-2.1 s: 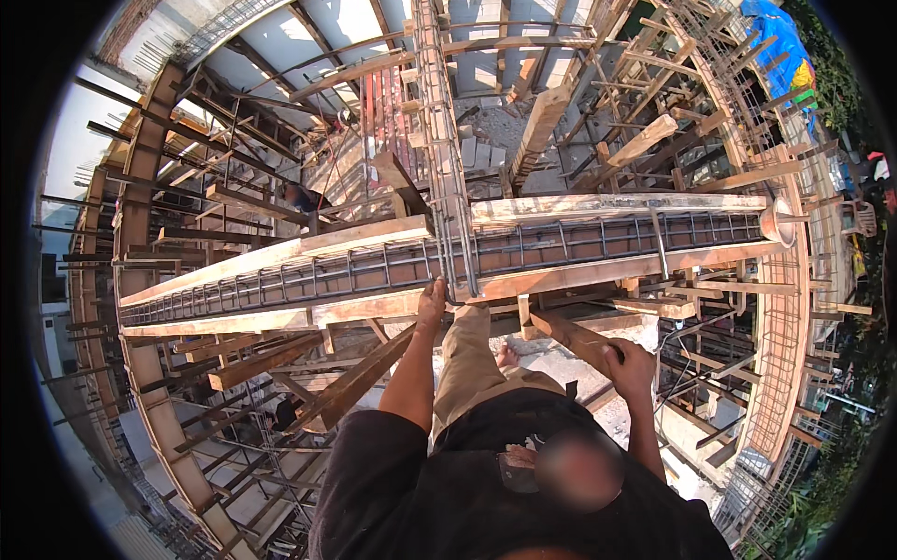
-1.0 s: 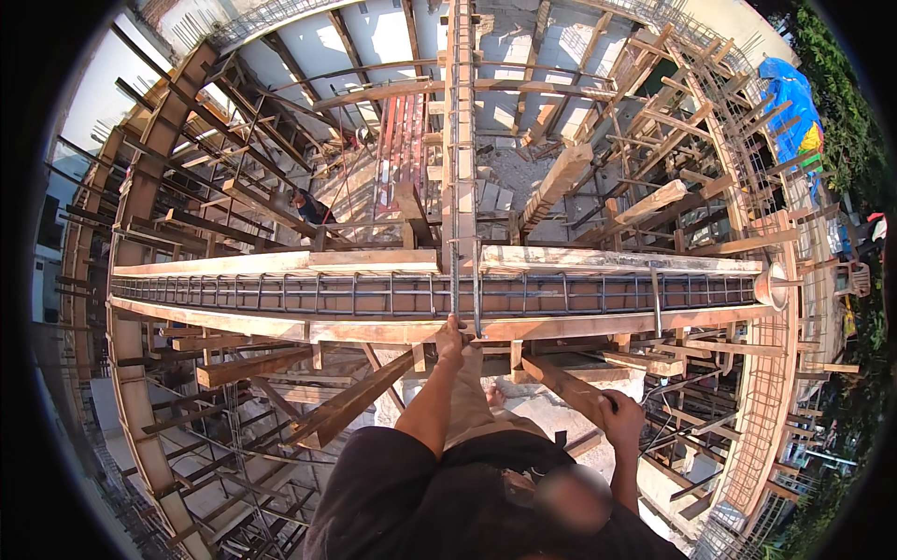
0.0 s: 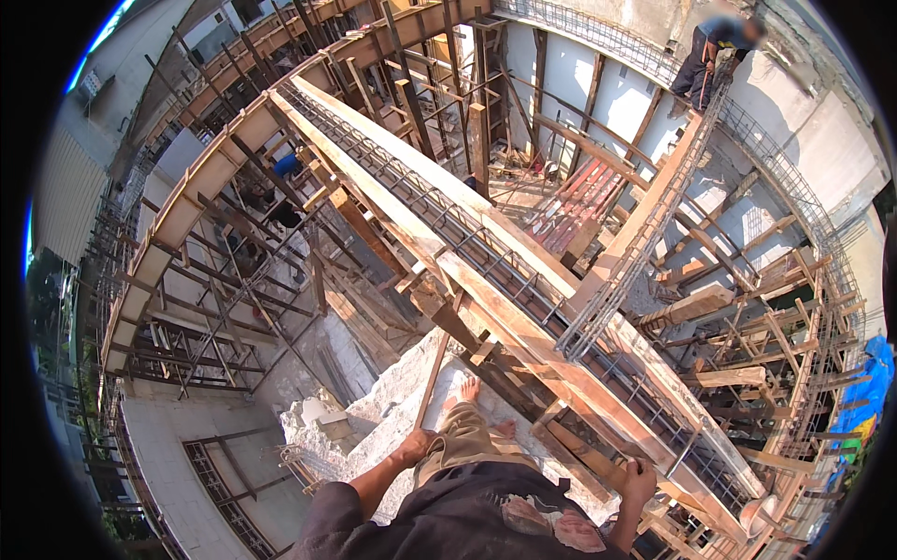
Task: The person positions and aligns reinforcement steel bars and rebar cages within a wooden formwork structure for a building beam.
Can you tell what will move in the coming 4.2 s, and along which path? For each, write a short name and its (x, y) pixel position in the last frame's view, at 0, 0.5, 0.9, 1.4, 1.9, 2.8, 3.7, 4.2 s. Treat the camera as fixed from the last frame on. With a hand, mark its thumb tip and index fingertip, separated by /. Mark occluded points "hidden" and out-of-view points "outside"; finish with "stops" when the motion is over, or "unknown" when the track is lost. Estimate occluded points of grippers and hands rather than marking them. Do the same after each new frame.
left hand: (440, 444)/(445, 440) (412, 301)/(415, 291) (420, 274)/(429, 290) (420, 277)/(426, 294) (424, 281)/(427, 297) (420, 279)/(428, 295) stops
right hand: (630, 461)/(635, 458) (642, 463)/(646, 461) (640, 464)/(642, 467) (644, 470)/(643, 477) (650, 470)/(648, 476) (647, 473)/(644, 479) (641, 472)/(642, 476) (638, 468)/(640, 471)

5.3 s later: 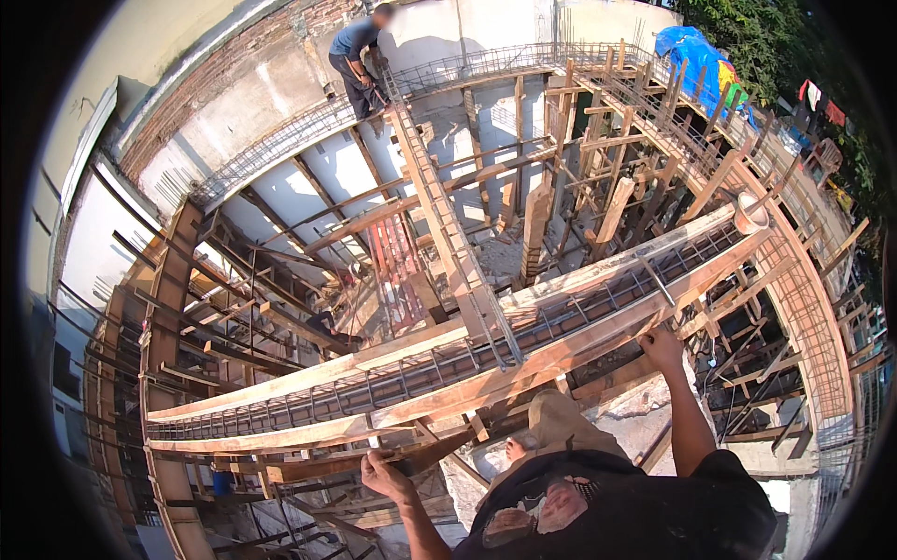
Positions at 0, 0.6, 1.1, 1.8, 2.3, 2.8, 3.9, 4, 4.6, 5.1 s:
left hand: (369, 452)/(386, 457) (353, 465)/(359, 456) (642, 371)/(625, 356) (663, 342)/(647, 340) (670, 367)/(652, 352) (671, 365)/(650, 352) (645, 359)/(622, 357) (645, 358)/(620, 359) (652, 327)/(636, 337) (639, 314)/(632, 314)
right hand: (643, 338)/(646, 334) (680, 416)/(676, 413) (679, 514)/(675, 515) (698, 485)/(697, 485) (717, 446)/(715, 448) (717, 425)/(715, 425) (724, 402)/(721, 406) (726, 394)/(723, 397) (700, 345)/(695, 344) (645, 341)/(630, 329)

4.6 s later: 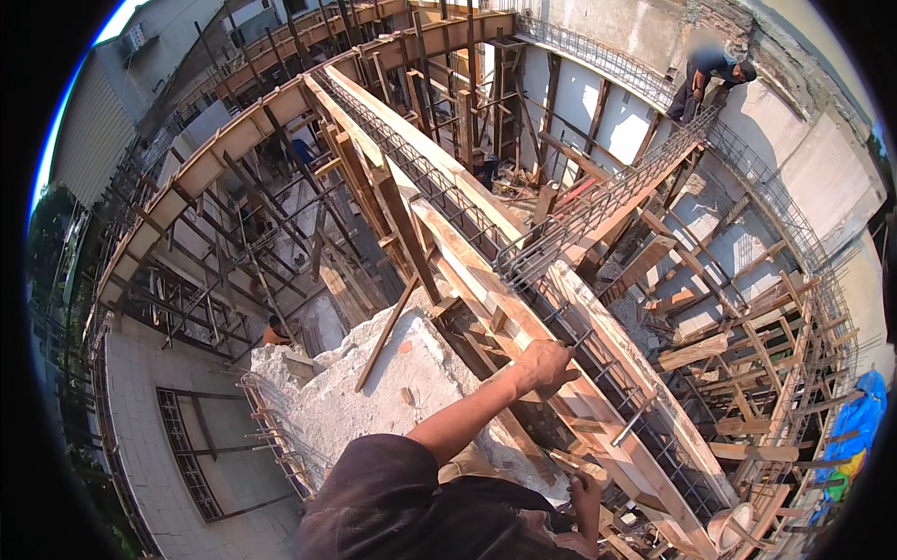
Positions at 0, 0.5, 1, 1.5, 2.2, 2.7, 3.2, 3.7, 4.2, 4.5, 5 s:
left hand: (576, 373)/(561, 361) (589, 367)/(587, 361) (574, 341)/(567, 339) (390, 483)/(388, 487) (410, 481)/(419, 469) (497, 392)/(495, 371) (560, 390)/(561, 371) (562, 388)/(563, 381) (557, 364)/(556, 361) (553, 358)/(550, 354) (424, 397)/(424, 395)
right hand: (573, 480)/(574, 476) (554, 344)/(563, 330) (590, 357)/(600, 342) (556, 474)/(555, 471) (537, 500)/(531, 498) (511, 493)/(506, 492) (495, 491)/(494, 492) (497, 483)/(498, 485) (546, 403)/(566, 393) (536, 338)/(566, 330) (524, 345)/(540, 336)

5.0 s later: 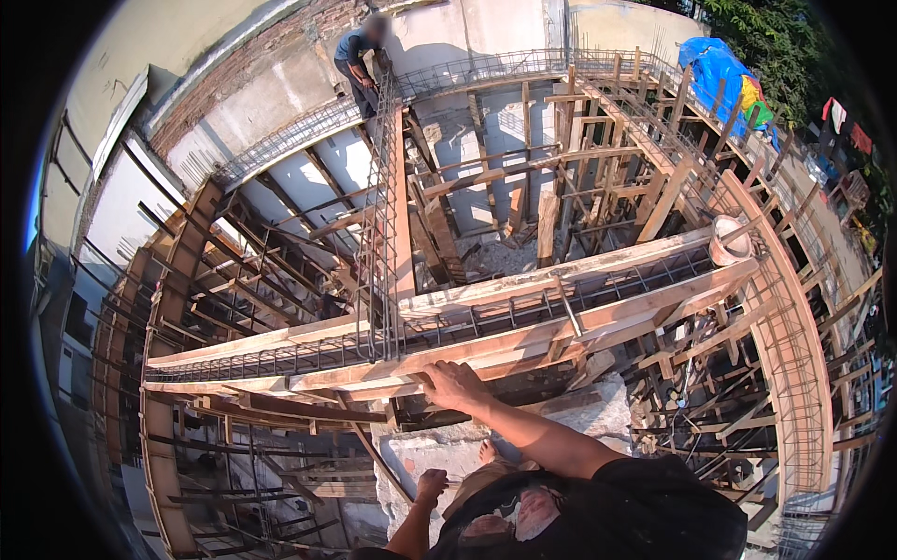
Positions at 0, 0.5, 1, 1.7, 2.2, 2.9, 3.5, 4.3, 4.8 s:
left hand: (451, 476)/(450, 475) (453, 497)/(451, 500) (446, 503)/(442, 506) (406, 459)/(405, 462) (385, 404)/(390, 410) (395, 414)/(399, 419) (295, 378)/(295, 375) (253, 373)/(243, 365) (246, 376)/(233, 371)
right hand: (431, 383)/(433, 366) (434, 383)/(437, 375) (436, 382)/(439, 376) (457, 378)/(457, 367) (458, 369)/(467, 365) (462, 369)/(470, 367) (465, 367)/(472, 366) (466, 369)/(475, 366) (401, 350)/(410, 338)

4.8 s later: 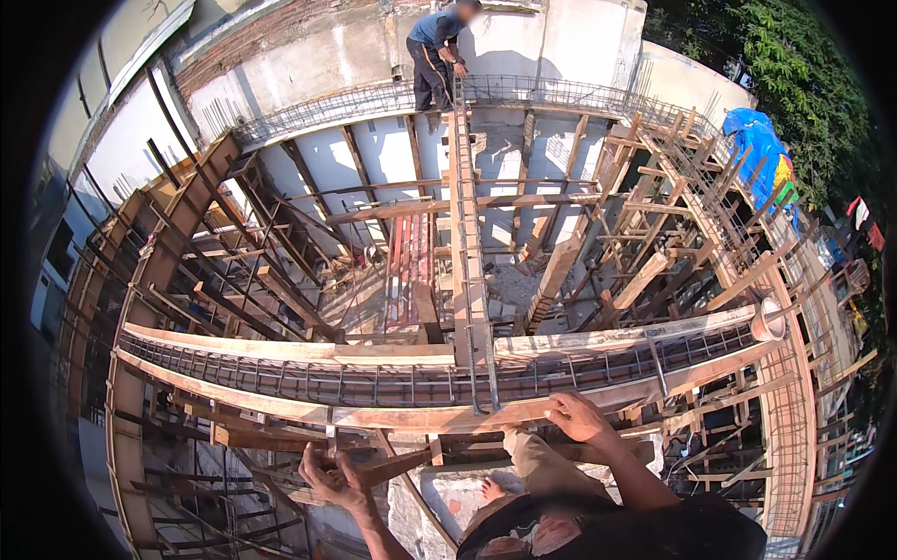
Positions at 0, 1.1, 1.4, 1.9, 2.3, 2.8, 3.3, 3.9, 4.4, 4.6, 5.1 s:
long narrow steel rebar cage: (468, 238) (465, 257) (465, 250) (477, 229) (490, 236) (499, 229) (500, 215) (499, 201) (500, 220) (496, 226) (505, 224)
left hand: (334, 455)/(306, 445) (306, 479)/(310, 474) (301, 480)/(309, 476) (301, 488)/(306, 482) (311, 490)/(304, 482) (316, 447)/(292, 460) (542, 395)/(518, 383) (541, 389)/(504, 386) (549, 390)/(513, 386) stops
right hand: (549, 416)/(553, 401) (484, 371)/(470, 386) (484, 377)/(475, 388) (515, 368)/(504, 380) (526, 375)/(516, 390) (526, 372)/(517, 384) (530, 369)/(533, 374) (428, 231)/(400, 206) (564, 269)/(575, 268) (540, 352)/(550, 364) (529, 378)/(530, 375)

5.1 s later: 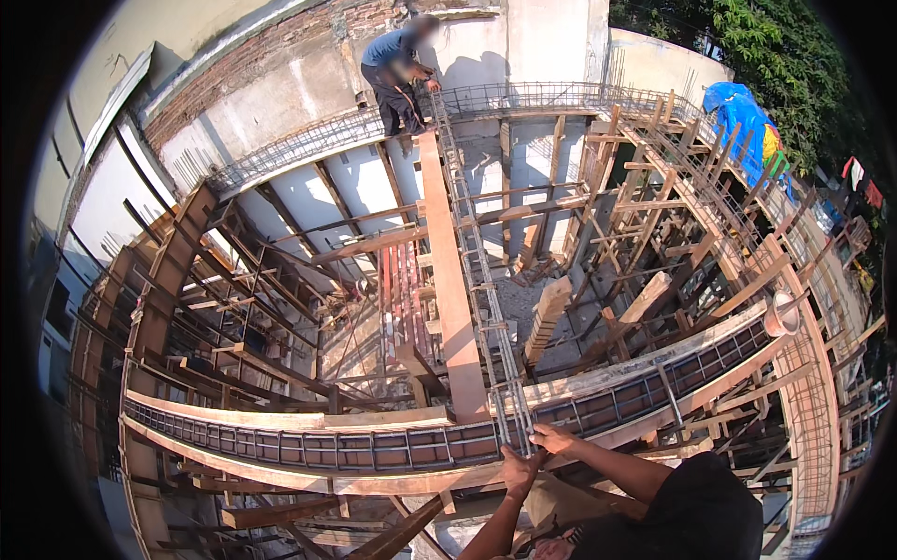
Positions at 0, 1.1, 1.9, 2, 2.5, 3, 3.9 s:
long narrow steel rebar cage: (478, 273) (481, 327) (489, 338) (489, 338) (496, 314) (491, 306) (492, 332)
left hand: (546, 450)/(510, 451) (521, 463)/(530, 467) (481, 464)/(491, 462) (471, 468)/(483, 468) (505, 458)/(521, 453) (511, 453)/(519, 448) (479, 457)/(486, 456)
right hand: (526, 437)/(528, 430) (542, 433)/(537, 444) (546, 419)/(541, 430) (546, 417)/(539, 428) (550, 425)/(542, 435) (537, 423)/(532, 434) (541, 410)/(534, 422)

